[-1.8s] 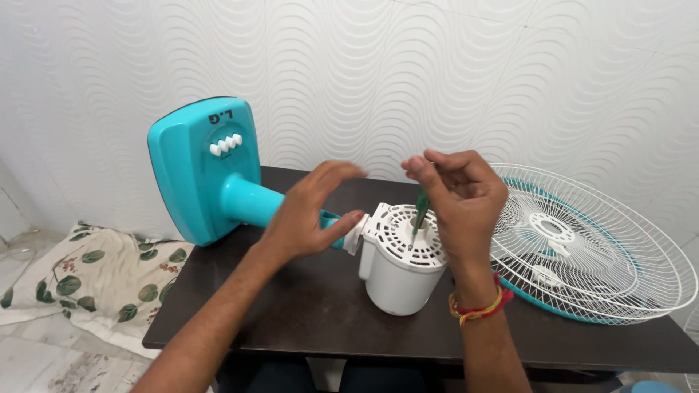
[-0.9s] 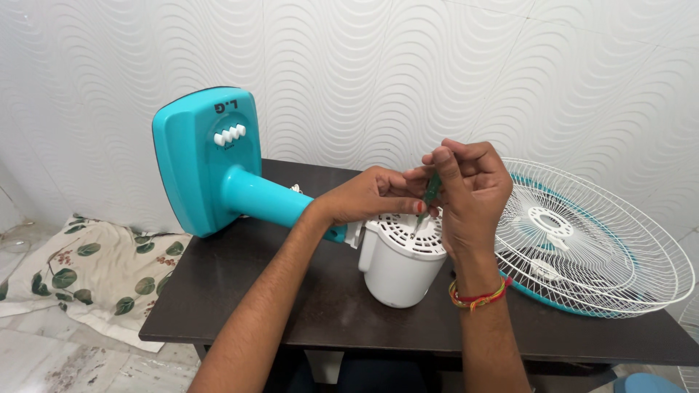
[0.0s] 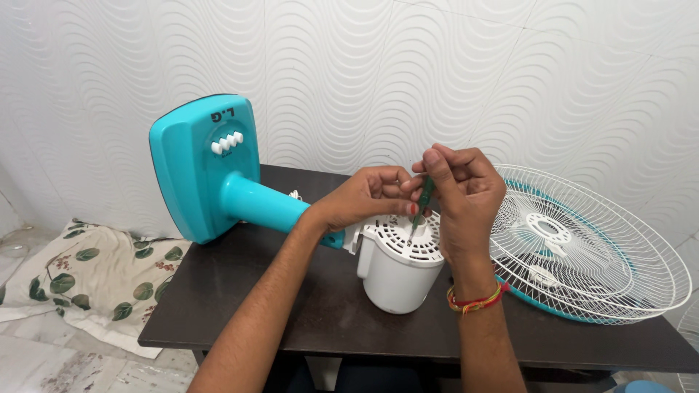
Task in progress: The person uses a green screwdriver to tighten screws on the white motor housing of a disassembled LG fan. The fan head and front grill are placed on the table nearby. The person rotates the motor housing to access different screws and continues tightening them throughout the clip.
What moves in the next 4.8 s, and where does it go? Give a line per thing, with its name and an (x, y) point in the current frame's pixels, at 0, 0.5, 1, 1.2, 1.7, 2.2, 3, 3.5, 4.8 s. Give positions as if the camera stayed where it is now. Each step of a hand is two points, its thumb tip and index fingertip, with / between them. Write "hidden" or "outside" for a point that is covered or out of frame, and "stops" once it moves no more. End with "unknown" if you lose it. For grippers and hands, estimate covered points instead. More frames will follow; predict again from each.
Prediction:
left hand: (412, 208)/(413, 197) (407, 210)/(417, 210) (414, 209)/(423, 215) (415, 213)/(427, 219) (419, 215)/(426, 216) (418, 213)/(426, 215) (423, 224)/(423, 221) (422, 219)/(427, 217) (423, 225)/(416, 223)
right hand: (434, 154)/(433, 152) (432, 154)/(425, 154) (428, 155)/(442, 160) (431, 152)/(443, 161) (451, 152)/(448, 160) (429, 156)/(437, 156) (440, 154)/(444, 165) (430, 158)/(429, 160) (436, 160)/(424, 159)

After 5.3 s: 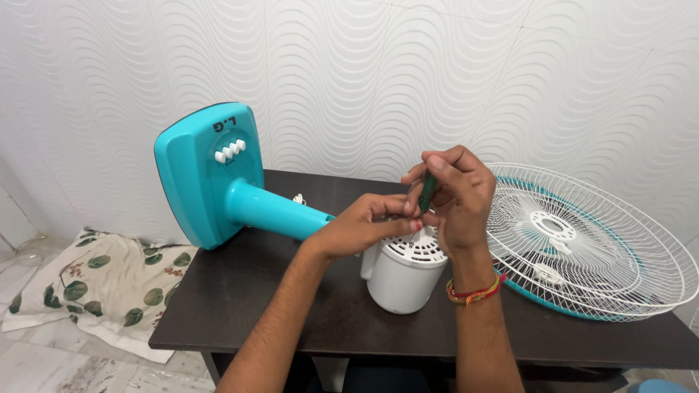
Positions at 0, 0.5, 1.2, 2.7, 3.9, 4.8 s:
right hand: (438, 158)/(429, 162) (449, 157)/(415, 168) (434, 158)/(416, 161) (432, 157)/(422, 164) stops

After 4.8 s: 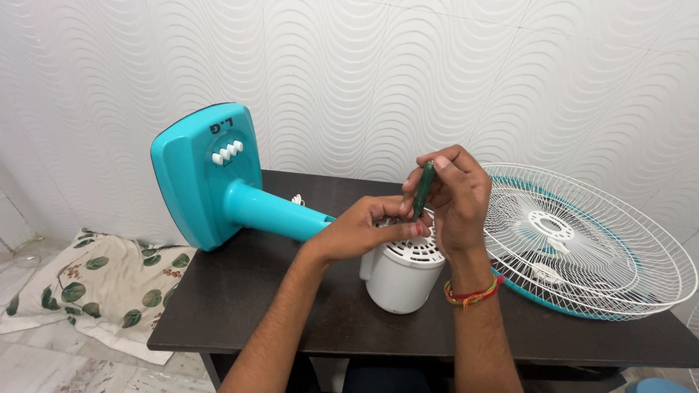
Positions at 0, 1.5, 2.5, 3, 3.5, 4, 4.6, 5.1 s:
left hand: (417, 232)/(427, 228) (420, 232)/(423, 230) (416, 234)/(420, 229) (419, 237)/(418, 231) (417, 236)/(422, 231) (413, 234)/(425, 225) (405, 242)/(409, 239) (407, 245)/(414, 239)
right hand: (442, 161)/(424, 165) (438, 159)/(429, 164) (436, 161)/(426, 157) (427, 164)/(433, 162) (441, 163)/(430, 159) (443, 161)/(427, 164) (436, 160)/(421, 162) (441, 160)/(428, 150)

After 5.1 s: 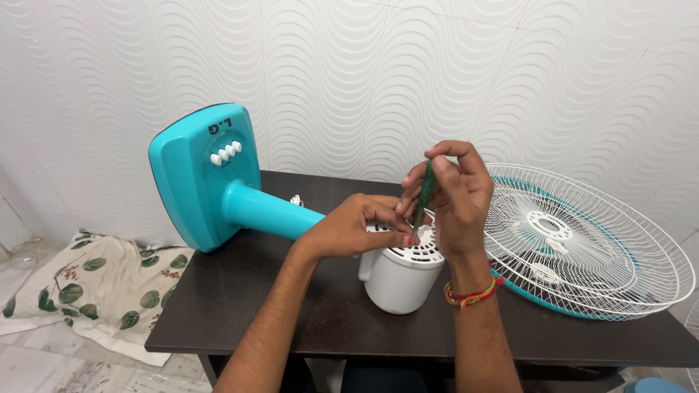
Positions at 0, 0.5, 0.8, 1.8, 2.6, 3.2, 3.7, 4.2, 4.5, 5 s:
green screwdriver: (423, 200) (424, 199) (424, 201) (420, 198) (443, 184) (451, 231) (453, 236) (451, 240) (455, 235) (453, 244)
left hand: (407, 247)/(414, 240) (408, 247)/(415, 237) (405, 252)/(415, 238) (405, 250)/(414, 239) (411, 239)/(417, 238) (408, 222)/(413, 225) (411, 223)/(418, 219) (405, 220)/(417, 222) (400, 218)/(414, 217) (362, 184)/(369, 199)
right hand: (442, 161)/(428, 152) (438, 163)/(431, 151) (434, 164)/(430, 157) (431, 165)/(426, 154) (472, 148)/(459, 134) (414, 235)/(412, 218) (421, 233)/(421, 217) (423, 230)/(422, 213) (420, 225)/(425, 213) (421, 235)/(421, 226)

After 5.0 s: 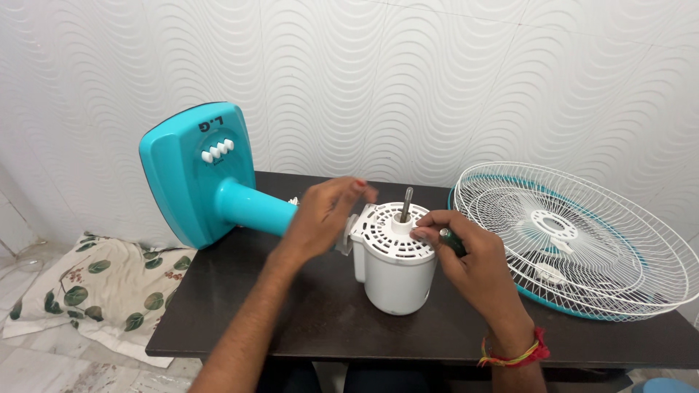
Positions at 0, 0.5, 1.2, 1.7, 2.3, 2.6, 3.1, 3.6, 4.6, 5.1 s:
green screwdriver: (453, 243) (460, 247) (485, 257) (527, 292) (489, 291) (498, 292) (496, 253) (412, 174) (411, 181) (411, 184)
teal fan body with white motor housing: (285, 219) (288, 219) (290, 219) (289, 218) (288, 218) (287, 218) (286, 216) (283, 217) (285, 230) (280, 243)
left hand: (361, 184)/(368, 200) (347, 205)/(321, 228) (341, 200)/(323, 225) (340, 200)/(326, 222) (333, 199)/(324, 220) (334, 198)/(325, 220) (336, 200)/(324, 222) (337, 201)/(325, 220) (323, 204)/(300, 228) (317, 217)/(294, 244)
right hand: (420, 235)/(421, 226) (426, 238)/(429, 228) (451, 240)/(452, 229) (498, 273)/(505, 264) (472, 285)/(476, 288) (478, 282)/(481, 279) (494, 245)/(507, 214) (416, 160)/(427, 132) (419, 167)/(417, 140) (421, 165)/(414, 141)

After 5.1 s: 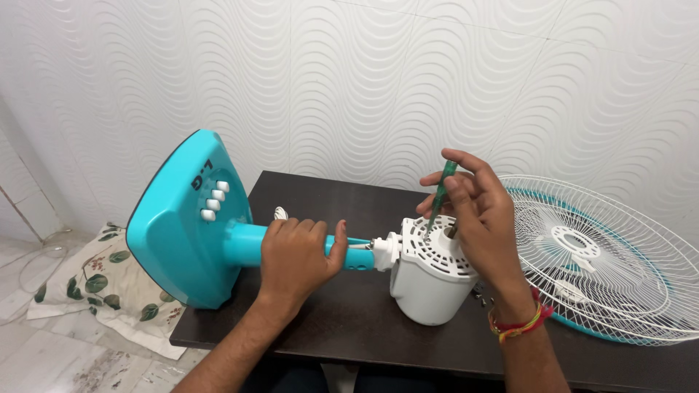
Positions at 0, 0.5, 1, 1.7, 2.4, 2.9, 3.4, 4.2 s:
left hand: (341, 224)/(317, 250) (354, 223)/(325, 249) (368, 212)/(348, 225) (423, 216)/(434, 205) (433, 224)/(437, 229) (431, 225)/(431, 228) (433, 226)/(427, 227) (433, 226)/(437, 225)
right hand: (451, 179)/(445, 154) (456, 182)/(451, 157) (454, 184)/(449, 158) (450, 188)/(450, 164) (438, 178)/(447, 176) (441, 177)/(438, 169) (434, 184)/(443, 170) (444, 175)/(433, 156)

